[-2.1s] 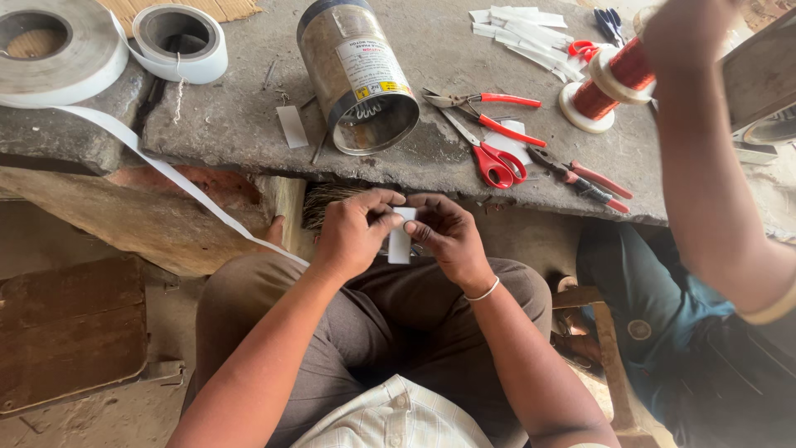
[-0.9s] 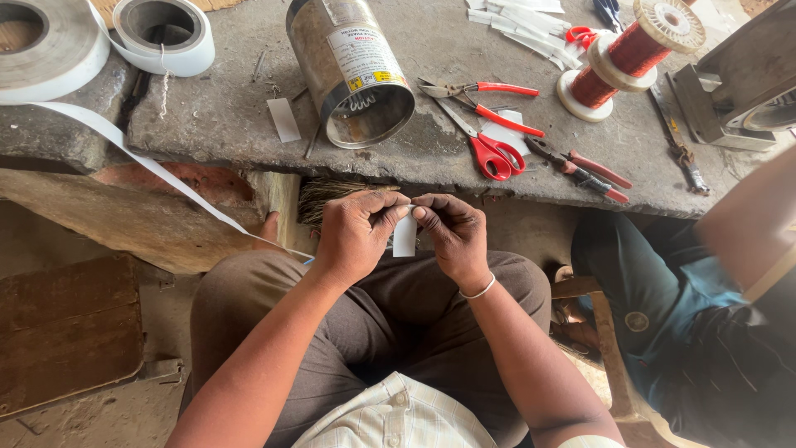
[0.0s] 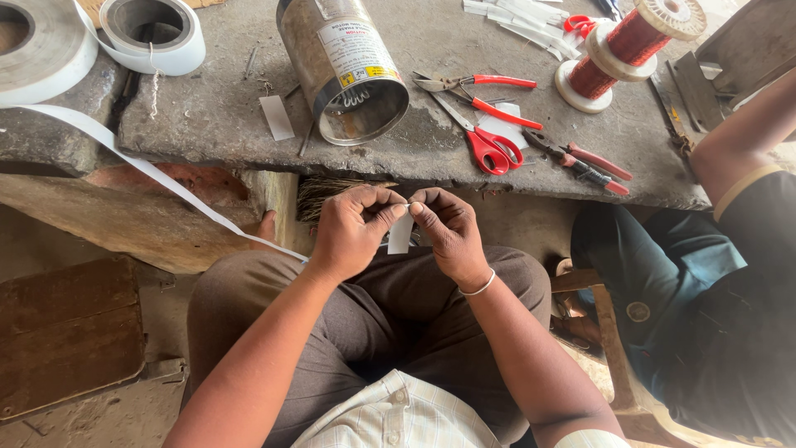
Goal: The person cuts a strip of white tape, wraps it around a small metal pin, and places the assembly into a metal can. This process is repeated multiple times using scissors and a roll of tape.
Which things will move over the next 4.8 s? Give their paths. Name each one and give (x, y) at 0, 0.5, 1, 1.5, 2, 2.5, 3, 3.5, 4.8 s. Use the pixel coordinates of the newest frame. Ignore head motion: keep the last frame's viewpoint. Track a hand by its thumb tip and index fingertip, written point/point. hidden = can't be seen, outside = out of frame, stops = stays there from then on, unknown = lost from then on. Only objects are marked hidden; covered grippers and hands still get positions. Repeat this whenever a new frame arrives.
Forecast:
white insulation strip: (400, 230) (403, 231) (408, 231) (406, 231) (408, 230) (410, 231) (406, 230) (408, 216) (409, 232)
left hand: (403, 207)/(401, 201) (401, 210)/(406, 207) (402, 212)/(408, 211) (404, 220)/(404, 221) (397, 217)/(392, 212) (408, 209)/(405, 204) (411, 211)/(405, 203) (404, 212)/(401, 209) (401, 214)/(400, 208)

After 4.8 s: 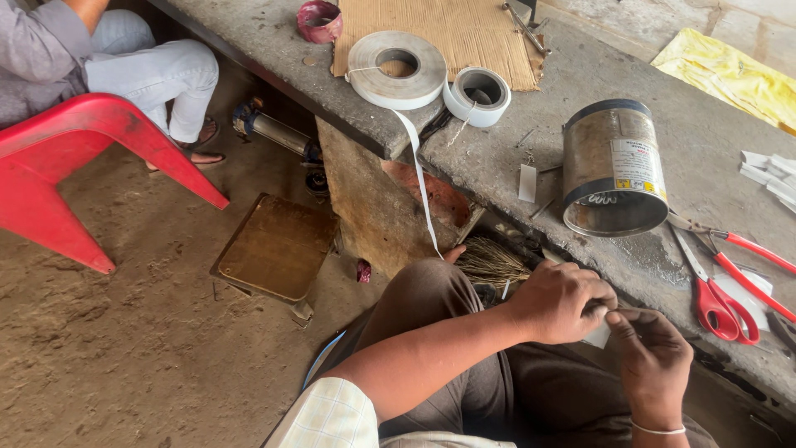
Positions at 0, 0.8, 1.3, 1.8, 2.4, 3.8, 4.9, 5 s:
white insulation strip: (599, 331) (604, 331) (600, 326) (612, 311) (602, 297) (599, 337) (602, 313) (598, 310)
left hand: (606, 311)/(606, 306) (598, 315)/(596, 304) (620, 318)/(622, 302) (611, 311)/(606, 304) (599, 289)/(602, 285) (606, 317)/(603, 310) (599, 309)/(597, 298) (597, 307)/(601, 295)
right hand: (616, 317)/(617, 311) (614, 321)/(616, 318) (633, 319)/(634, 314) (619, 317)/(621, 312) (631, 318)/(633, 310) (616, 316)/(622, 313) (623, 323)/(626, 307) (621, 317)/(622, 310)

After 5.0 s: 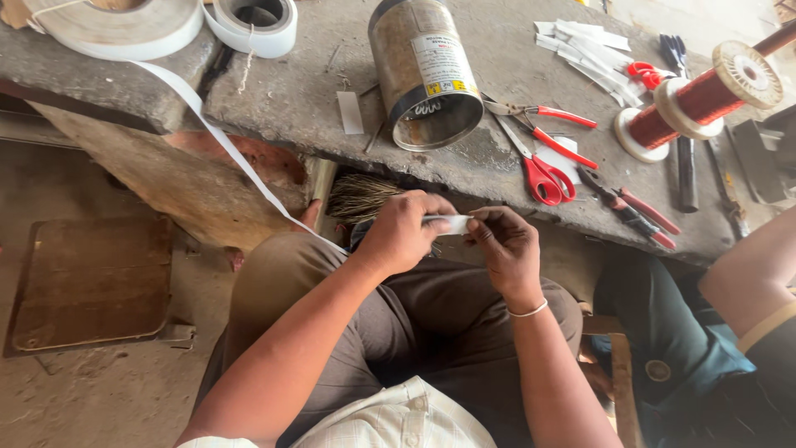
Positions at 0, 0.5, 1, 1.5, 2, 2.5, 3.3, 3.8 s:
white insulation strip: (451, 224) (454, 222) (451, 226) (443, 225) (425, 210) (402, 188) (421, 127) (420, 129)
left hand: (448, 223)/(449, 210) (438, 213)/(439, 211) (448, 222)/(444, 213) (444, 219)/(443, 202) (419, 196)/(422, 188) (397, 169)/(399, 159) (395, 162)/(393, 152) (397, 165)/(394, 153)
right hand: (473, 223)/(472, 215) (447, 237)/(458, 206) (448, 240)/(455, 226) (448, 245)/(455, 230) (427, 232)/(423, 211) (405, 212)/(398, 184) (418, 139)/(418, 112) (417, 135)/(416, 111)

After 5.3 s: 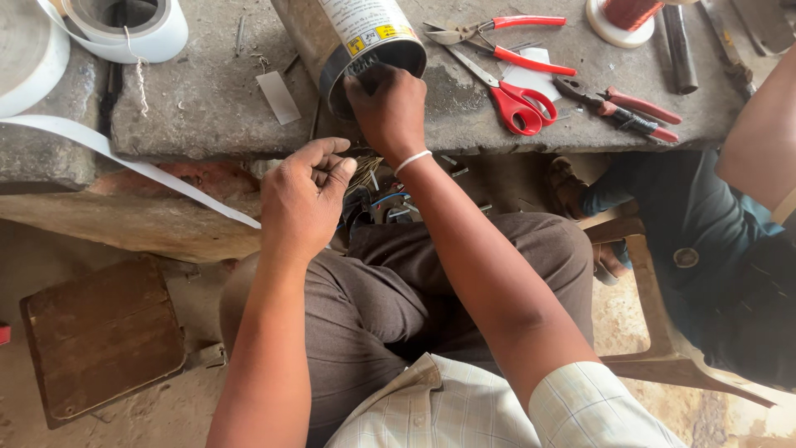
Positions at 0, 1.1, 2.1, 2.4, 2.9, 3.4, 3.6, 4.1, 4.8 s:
wide white insulation piece: hidden hidden hidden (529, 66) (529, 66) (540, 72) (584, 30) (457, 186) (460, 184)
left hand: (353, 161)/(344, 143) (362, 166)/(350, 149) (359, 176)/(349, 161) (351, 172)/(342, 160) (252, 83)/(238, 69) (280, 98)/(248, 52) (280, 113)/(228, 65) (237, 137)/(196, 117) (241, 139)/(246, 130)
right hand: (349, 78)/(358, 82) (357, 77)/(370, 62) (350, 70)/(363, 68) (432, 98)/(430, 84) (528, 87)/(549, 66) (550, 73)/(555, 52) (595, 40)/(599, 16) (470, 167)/(471, 160) (469, 174)/(465, 168)

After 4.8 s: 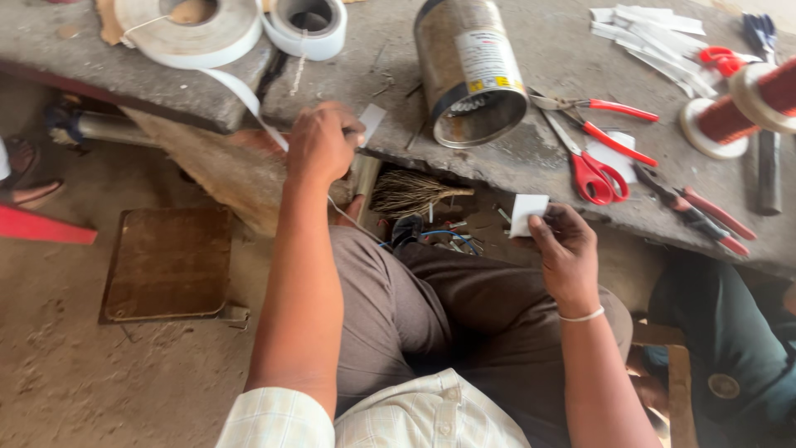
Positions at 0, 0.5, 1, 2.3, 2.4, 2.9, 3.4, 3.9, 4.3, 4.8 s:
narrow translucent white strip: (369, 123) (369, 123) (463, 198) (474, 210) (473, 211) (476, 210) (479, 207) (478, 201) (482, 202) (483, 192)
wide white insulation piece: (529, 215) (519, 217) (521, 212) (499, 212) (499, 212) (498, 211) (501, 208) (496, 205) (491, 206) (480, 197)
red-handled scissors: (585, 164) (585, 164) (585, 164) (585, 164) (585, 164) (585, 164) (585, 164) (585, 164) (584, 163) (638, 213)
left hand: (355, 132)/(361, 127) (366, 142)/(377, 140) (474, 206)/(482, 198) (482, 208)/(489, 180) (482, 208)/(487, 179) (480, 208)/(489, 180) (487, 211)/(483, 191) (485, 206)/(479, 206) (481, 207)/(478, 207) (476, 197)/(474, 200)
right hand: (534, 217)/(531, 212) (520, 219)/(517, 216) (517, 219)/(516, 215) (490, 234)/(490, 217) (491, 234)/(490, 217) (493, 232)/(491, 218) (496, 230)/(493, 217) (613, 185)/(622, 175) (593, 185)/(604, 172) (622, 251)/(603, 232)

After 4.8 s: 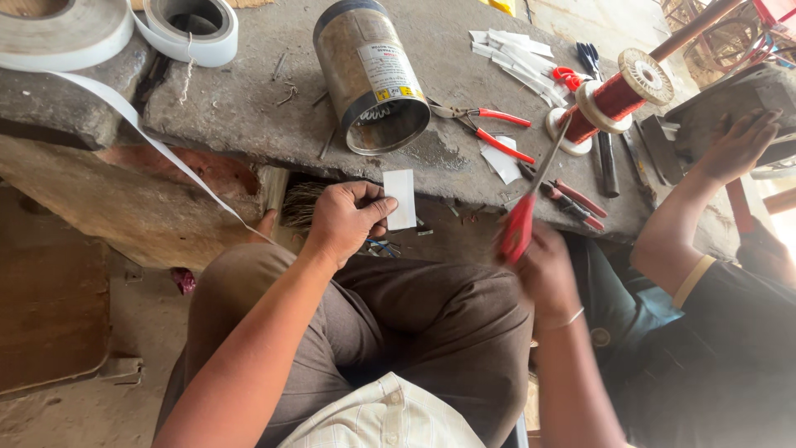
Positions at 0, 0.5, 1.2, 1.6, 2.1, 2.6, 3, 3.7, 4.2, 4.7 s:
narrow translucent white strip: (396, 197) (404, 205) (409, 207) (409, 207) (405, 206) (421, 227) (422, 227) (404, 217) (417, 222) (299, 111)
wide white insulation piece: (400, 199) (409, 206) (412, 209) (412, 208) (408, 208) (424, 227) (423, 229) (413, 218) (439, 218) (438, 219)
red-handled scissors: (529, 203) (421, 279) (423, 276) (421, 276) (419, 279) (431, 272) (430, 272) (494, 175) (502, 178) (502, 178)
left hand: (394, 201)/(392, 204) (403, 208)/(399, 209) (407, 211)/(404, 211) (407, 212)/(405, 212) (404, 211)/(402, 212) (418, 228)/(415, 230) (418, 228)/(415, 231) (406, 220)/(410, 218) (412, 225)/(408, 200) (297, 102)/(288, 73)
right hand: (521, 237)/(504, 222) (424, 314)/(403, 299) (426, 311)/(403, 299) (421, 311)/(404, 302) (418, 311)/(404, 305) (432, 304)/(409, 293) (424, 303)/(412, 296) (517, 183)/(516, 171) (438, 220)/(437, 206) (438, 222)/(433, 217)

